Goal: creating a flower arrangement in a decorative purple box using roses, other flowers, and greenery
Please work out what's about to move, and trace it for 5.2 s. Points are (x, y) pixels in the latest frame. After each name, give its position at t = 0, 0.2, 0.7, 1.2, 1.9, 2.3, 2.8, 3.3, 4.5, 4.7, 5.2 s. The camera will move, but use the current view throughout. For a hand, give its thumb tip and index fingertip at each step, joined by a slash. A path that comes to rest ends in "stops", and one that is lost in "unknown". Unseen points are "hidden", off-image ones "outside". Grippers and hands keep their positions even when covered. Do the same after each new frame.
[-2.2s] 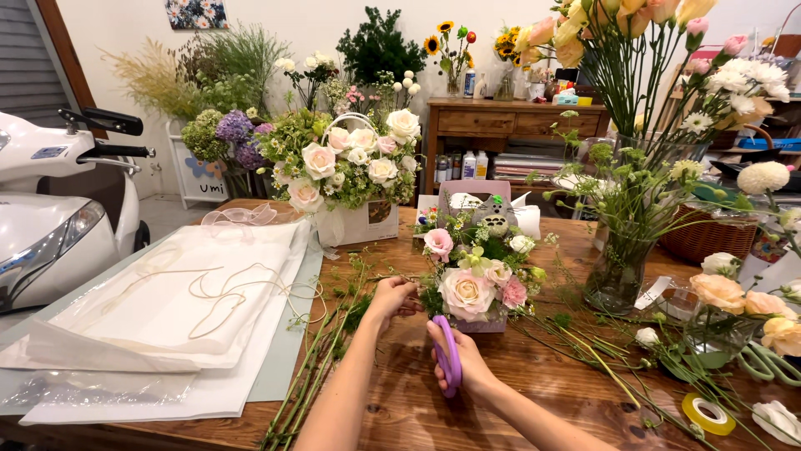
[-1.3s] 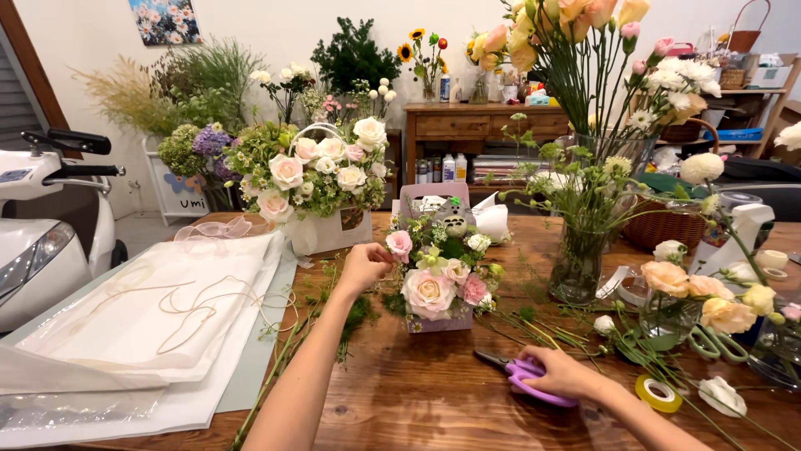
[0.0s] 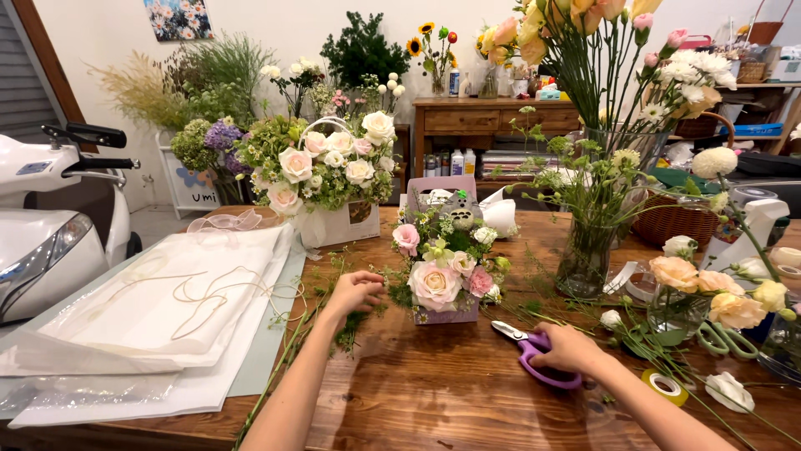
small leafy green sprig: (386, 279) (395, 271) (396, 264) (386, 263) (380, 269) (384, 265) hidden hidden hidden hidden hidden
left hand: (379, 284)/(384, 280) (391, 260)/(393, 274) (398, 263)/(396, 264) (384, 251)/(386, 265) (370, 254)/(380, 272) (347, 253)/(354, 258) (396, 325)/(388, 314) (417, 379)/(402, 359) (406, 380)/(393, 372) (405, 382)/(381, 374) (400, 384)/(378, 384)
right hand: (528, 360)/(530, 334) (523, 343)/(522, 319) (467, 340)/(481, 307) (472, 357)/(472, 322) (477, 363)/(477, 341) (518, 357)/(518, 334) (538, 408)/(537, 352) (542, 421)/(528, 379) (547, 437)/(515, 347) (549, 438)/(521, 349) (541, 414)/(516, 350)

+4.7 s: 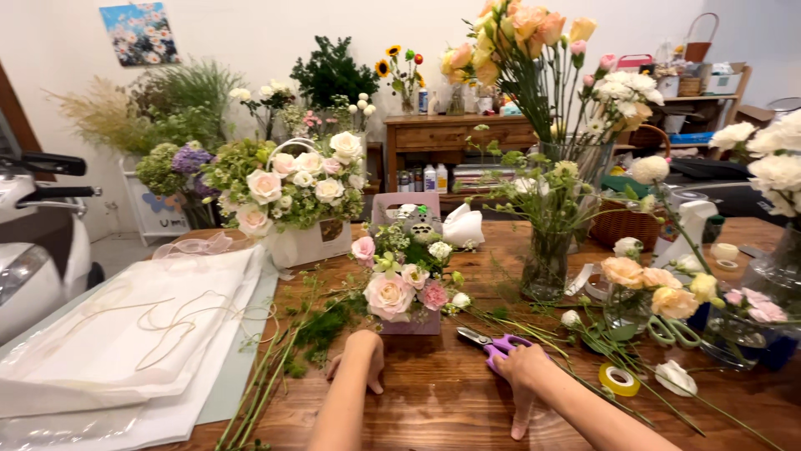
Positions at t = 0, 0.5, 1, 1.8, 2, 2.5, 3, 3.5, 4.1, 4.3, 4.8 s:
purple-handled scissors: (497, 347) (497, 347) (497, 347) (497, 347) (497, 347) (497, 347) (503, 354) (516, 372) (594, 323) (601, 324) (597, 316)
left hand: (381, 395)/(357, 390) (377, 398)/(355, 400) (379, 401)/(345, 393) (379, 388)/(356, 383) (378, 387)/(355, 381) (385, 394)/(361, 380) (394, 385)/(374, 376) (482, 328)/(468, 317) (535, 241)/(528, 238) (542, 239)/(540, 239) (566, 241)/(580, 221)
right hand: (517, 437)/(490, 354) (511, 415)/(487, 356) (515, 437)/(489, 358) (512, 438)/(488, 357) (509, 437)/(484, 357) (517, 405)/(492, 360) (495, 385)/(501, 352) (523, 386)/(523, 356) (574, 336)/(576, 314) (579, 332)/(577, 321) (576, 323)/(574, 314)

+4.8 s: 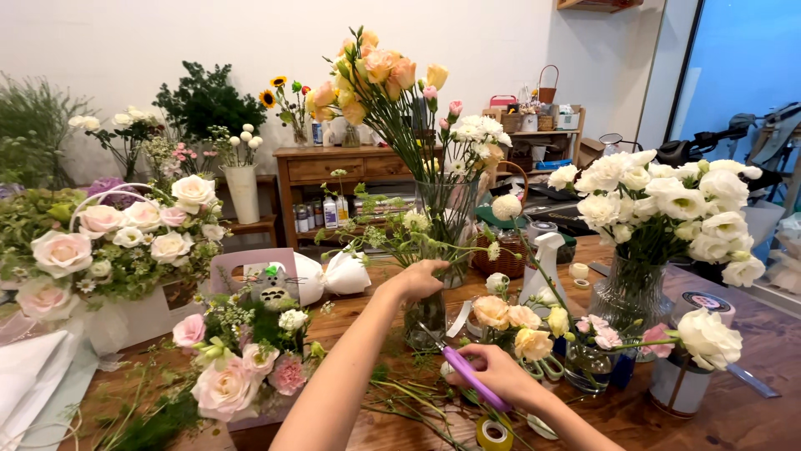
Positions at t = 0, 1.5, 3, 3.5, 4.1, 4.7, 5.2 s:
purple-handled scissors: (462, 368) (480, 320) (474, 258) (456, 304) (458, 297) (468, 312) (482, 273)
thin green lace flower sprig: hidden (437, 242) (441, 224) (433, 227) (435, 228) (432, 213) (434, 214)
left hand: (435, 285)/(448, 262) (419, 261)/(423, 246) (440, 244)/(446, 242) (427, 235)/(431, 231) (430, 240)/(433, 235) (436, 226)/(431, 220) (437, 229)/(429, 221)
right hand: (445, 377)/(446, 364) (463, 316)/(469, 305) (447, 257)/(461, 248) (432, 313)/(459, 303) (445, 306)/(464, 291) (451, 315)/(454, 306) (449, 267)/(461, 260)

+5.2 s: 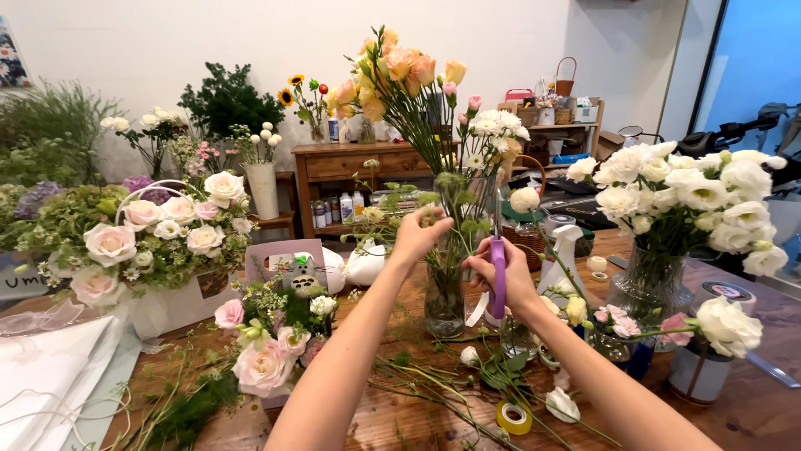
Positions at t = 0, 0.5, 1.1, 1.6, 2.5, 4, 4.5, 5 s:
purple-handled scissors: (498, 264) (486, 323) outside outside outside (349, 448) stops
thin green lace flower sprig: (452, 209) (415, 201) (235, 374) (161, 401) (197, 400) (242, 340) (253, 339) (252, 342)
left hand: (455, 224)/(446, 215) (398, 223)/(402, 211) (268, 387)/(261, 385) (192, 419)/(194, 419) (235, 423)/(236, 425) (246, 386)/(261, 364) (263, 372)/(269, 357) (248, 357)/(249, 352)
right hand: (467, 259)/(479, 252) (442, 290)/(453, 285) (262, 427)/(270, 415) outside/(258, 433) outside (352, 411)/(341, 396) (340, 420)/(347, 382) (342, 437)/(338, 406)

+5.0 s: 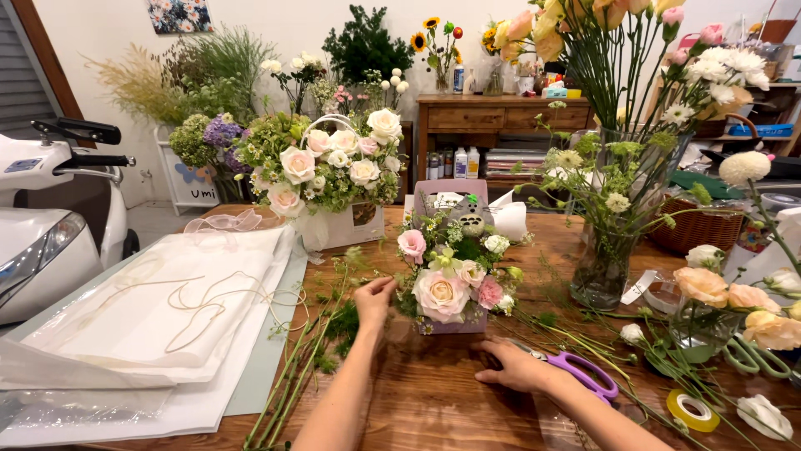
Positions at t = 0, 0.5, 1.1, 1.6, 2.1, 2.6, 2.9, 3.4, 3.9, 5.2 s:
thin green lace flower sprig: (400, 272) (394, 268) (395, 266) (396, 274) (389, 270) (373, 279) (382, 259) (395, 269) stops
left hand: (397, 284)/(397, 280) (398, 308)/(407, 286) (406, 300)/(410, 290) (391, 295)/(393, 293) (391, 303)/(396, 297) (372, 290)/(367, 289) (388, 294)/(390, 288) (392, 305)/(403, 296) (392, 310)/(406, 287) (393, 312)/(404, 302)
right hand: (477, 376)/(472, 347) (480, 381)/(475, 350) (508, 376)/(495, 357) (555, 375)/(563, 355) stops

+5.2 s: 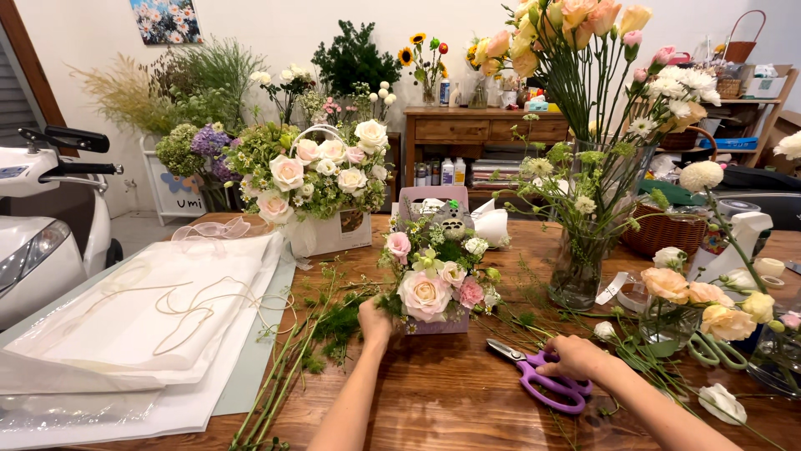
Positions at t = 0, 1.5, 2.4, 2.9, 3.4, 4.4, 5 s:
thin green lace flower sprig: (384, 276) (371, 269) (377, 272) (362, 282) (332, 281) (366, 269) (379, 271)
left hand: (380, 316)/(390, 306) (380, 311)/(373, 317) (381, 313)/(383, 308) (381, 307)/(384, 305) (346, 297)/(352, 297) (379, 301)/(389, 286) (377, 306)/(388, 285)
right hand: (536, 372)/(545, 354) (534, 371)/(544, 353) (534, 371)/(544, 354) (534, 368)/(543, 344) (542, 384)/(531, 351) (543, 395)/(531, 354) (543, 394)/(531, 354)

